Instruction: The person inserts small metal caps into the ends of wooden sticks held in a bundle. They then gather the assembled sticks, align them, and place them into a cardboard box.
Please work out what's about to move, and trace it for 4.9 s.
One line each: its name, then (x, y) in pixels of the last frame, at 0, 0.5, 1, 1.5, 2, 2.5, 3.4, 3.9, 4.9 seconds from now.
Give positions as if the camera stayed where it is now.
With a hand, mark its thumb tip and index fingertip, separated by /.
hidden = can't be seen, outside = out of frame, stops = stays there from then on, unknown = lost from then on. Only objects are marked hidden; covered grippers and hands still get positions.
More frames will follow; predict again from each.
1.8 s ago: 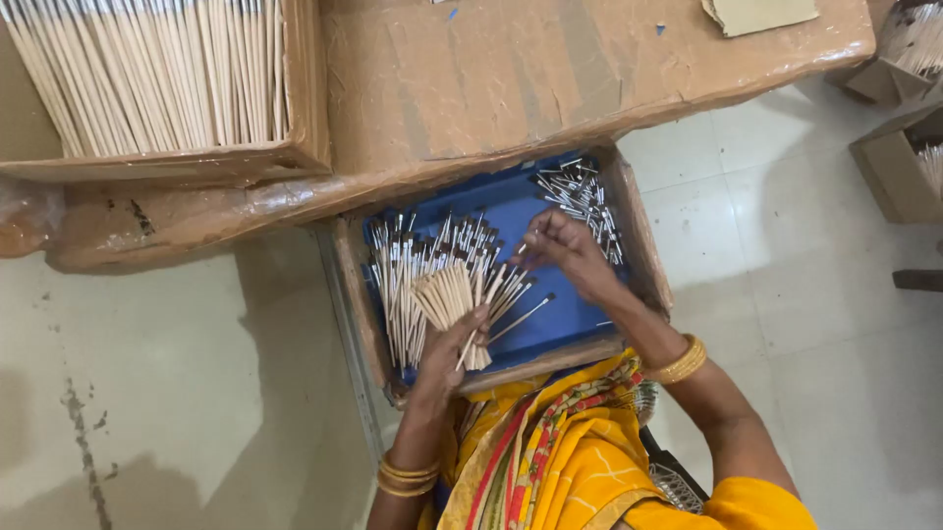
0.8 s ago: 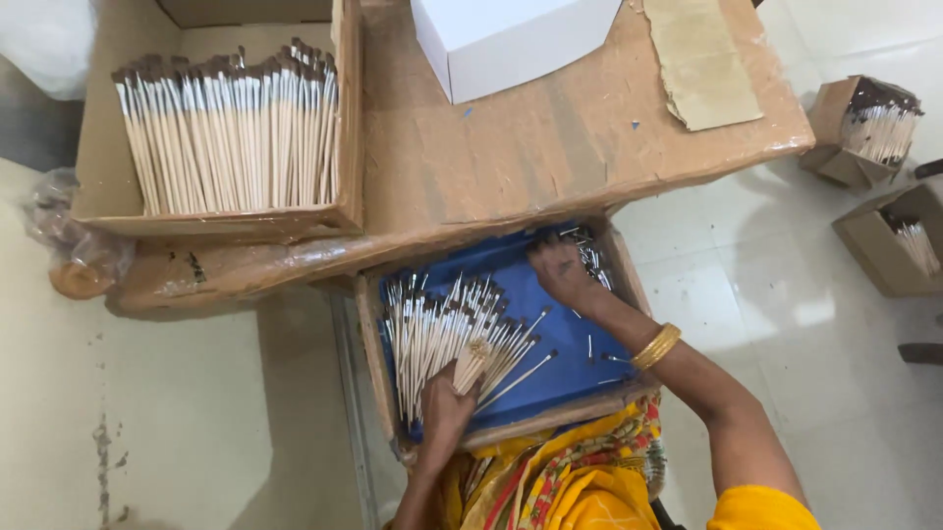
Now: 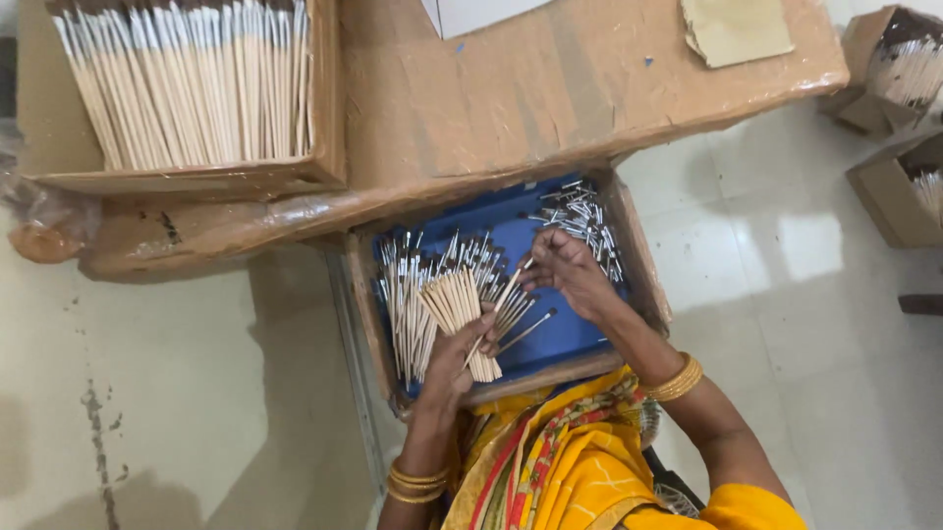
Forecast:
bundle of wooden sticks: (460, 314) (466, 328) (462, 326) (448, 347) (463, 321) (464, 320) (453, 326) (453, 325) (473, 318)
small metal cap with bristles: (526, 264) (534, 289) (528, 293) hidden hidden hidden hidden hidden hidden
left hand: (489, 317)/(492, 309) (495, 338)/(499, 329) (495, 337)/(495, 325) (467, 355)/(459, 338) (488, 332)/(487, 318) (496, 330)/(497, 318) (476, 334)/(473, 331) (476, 336)/(472, 336) (503, 328)/(507, 321)
right hand: (539, 248)/(535, 251) (541, 270)/(541, 276) (535, 285)/(536, 287) (540, 238)/(533, 221) (528, 251)/(526, 253) (530, 269)/(534, 272) (575, 251)/(556, 227) (564, 248)/(551, 239) (537, 276)/(539, 278)

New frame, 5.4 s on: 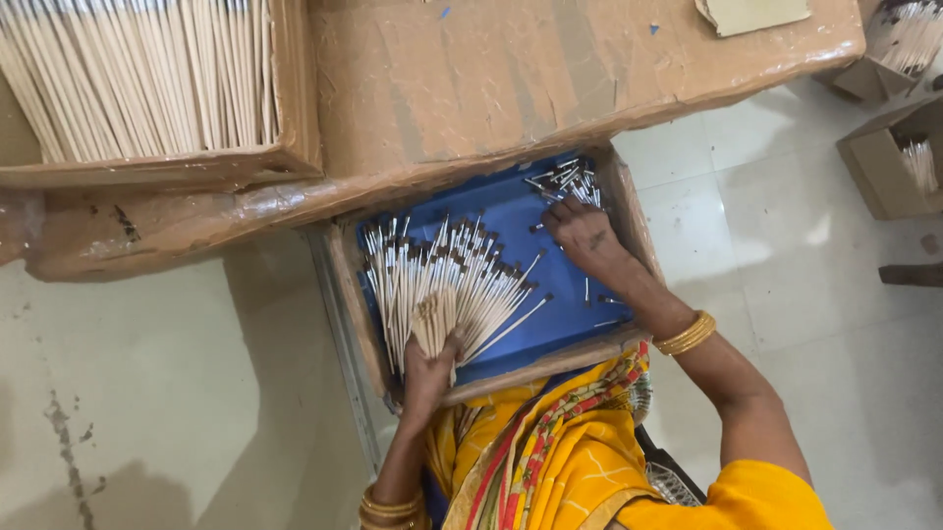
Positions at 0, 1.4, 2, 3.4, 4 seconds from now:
bundle of wooden sticks: (435, 322) (437, 322) (458, 307) (465, 301) (451, 319)
left hand: (459, 333)/(456, 339) (459, 333)/(456, 322) (488, 310)/(492, 303) (493, 305)/(496, 297) (470, 323)/(467, 314)
right hand: (559, 230)/(549, 220) (548, 228)/(541, 211) (532, 243)/(530, 246) (531, 241)/(530, 247) (541, 195)/(533, 185)

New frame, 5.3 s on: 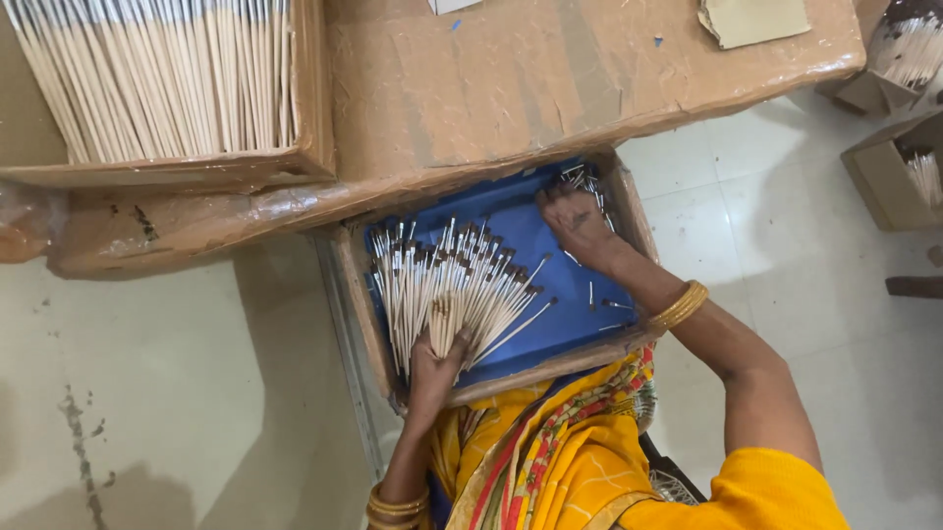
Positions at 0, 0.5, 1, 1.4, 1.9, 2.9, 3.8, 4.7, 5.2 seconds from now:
bundle of wooden sticks: (445, 322) (461, 306) (486, 318) (446, 313) (453, 311) (439, 324) (468, 327) (449, 308) (457, 311)
left hand: (465, 333)/(465, 328) (491, 310)/(496, 300) (489, 324)/(488, 319) (471, 318)/(468, 315) (483, 315)/(488, 300) (465, 327)/(466, 332) (470, 334)/(468, 319) (484, 313)/(483, 301) (489, 315)/(491, 304)
right hand: (555, 217)/(545, 199) (534, 242)/(532, 245) (514, 268)/(520, 272) (564, 217)/(557, 198) (528, 247)/(526, 252) (539, 214)/(544, 210) (532, 246)/(523, 240) (533, 238)/(535, 233) (536, 248)/(538, 254)

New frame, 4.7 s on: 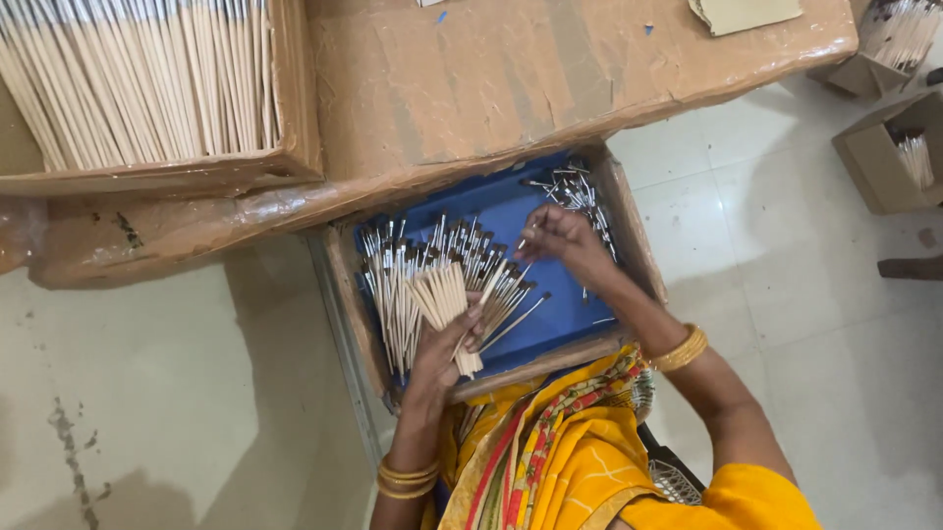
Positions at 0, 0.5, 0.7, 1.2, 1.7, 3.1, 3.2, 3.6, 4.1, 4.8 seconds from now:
bundle of wooden sticks: (445, 306) (454, 309) (462, 315) (437, 320) (461, 307) (452, 314) (446, 313) (460, 304) (482, 313) (459, 291)
left hand: (480, 311)/(480, 298) (485, 313)/(487, 302) (490, 321)/(490, 311) (458, 329)/(456, 323) (494, 314)/(493, 307) (460, 328)/(437, 307) (460, 321)/(445, 299) (491, 309)/(496, 296) (481, 319)/(482, 312) (488, 301)/(492, 287)
right hand: (529, 235)/(530, 229) (532, 245)/(534, 251) (521, 260)/(526, 266) (541, 196)/(535, 185) (528, 242)/(529, 248) (558, 215)/(552, 201) (553, 207)/(552, 198) (536, 240)/(533, 243) (524, 244)/(522, 242) (531, 229)/(527, 231)

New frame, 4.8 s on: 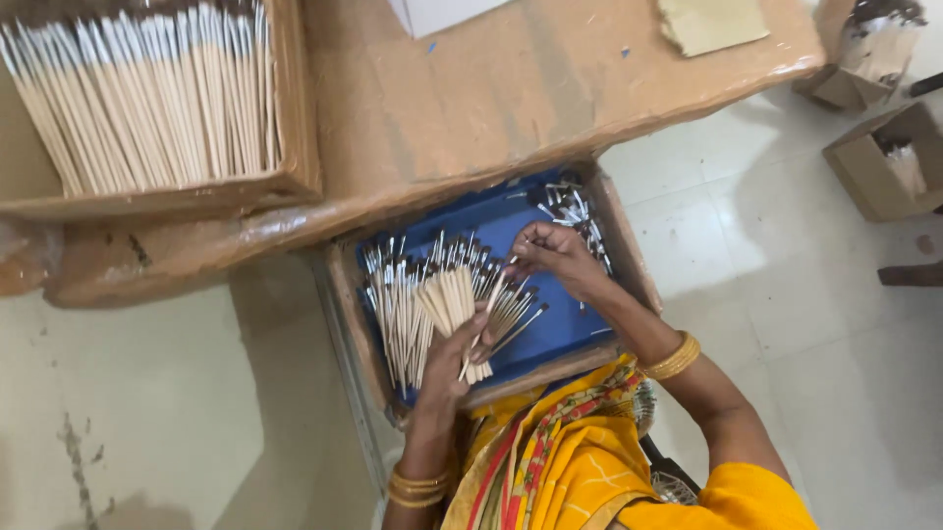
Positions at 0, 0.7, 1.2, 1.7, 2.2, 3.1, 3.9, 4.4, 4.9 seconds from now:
bundle of wooden sticks: (452, 311) (459, 336) (436, 329) (450, 325) (437, 342) (455, 322) (434, 336) (456, 328) (444, 348)
left hand: (481, 320)/(485, 306) (470, 344)/(467, 332) (468, 333)/(464, 323) (489, 329)/(488, 321) (459, 347)/(462, 342) (489, 327)/(490, 320) (457, 336)/(464, 334) (485, 333)/(488, 322) (457, 351)/(460, 340)
right hand: (519, 249)/(516, 251) (509, 242)/(516, 233) (506, 236)/(505, 235) (506, 276)/(509, 280) (539, 230)/(539, 218) (511, 280)/(514, 282) (522, 219)/(528, 210) (515, 274)/(516, 277) (518, 246)/(515, 231)

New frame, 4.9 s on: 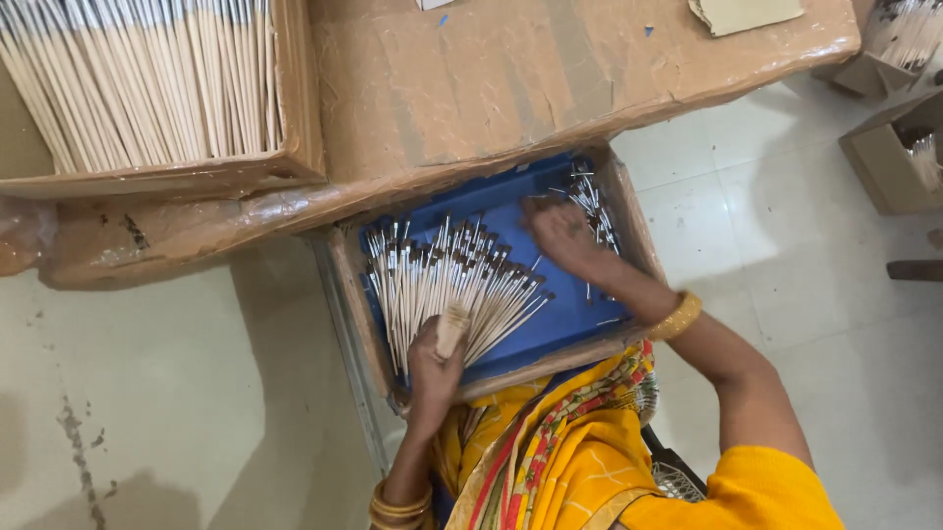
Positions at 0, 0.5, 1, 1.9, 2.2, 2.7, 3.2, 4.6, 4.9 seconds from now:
bundle of wooden sticks: (451, 330) (444, 310) (458, 306) (488, 318) (435, 329) (452, 314) (479, 324) (469, 314) (439, 327)
left hand: (464, 334)/(467, 322) (479, 314)/(481, 298) (495, 314)/(497, 304) (477, 313)/(474, 298) (453, 332)/(424, 316) (484, 318)/(491, 302) (479, 337)/(472, 304) (496, 322)/(495, 308) (463, 336)/(463, 328)
right hand: (530, 227)/(527, 212) (518, 237)/(517, 241) (523, 262)/(524, 265) (503, 246)/(503, 255) (553, 201)/(553, 189) (522, 250)/(518, 254) (511, 266)/(513, 268) (521, 267)/(523, 269) (533, 225)/(525, 212)

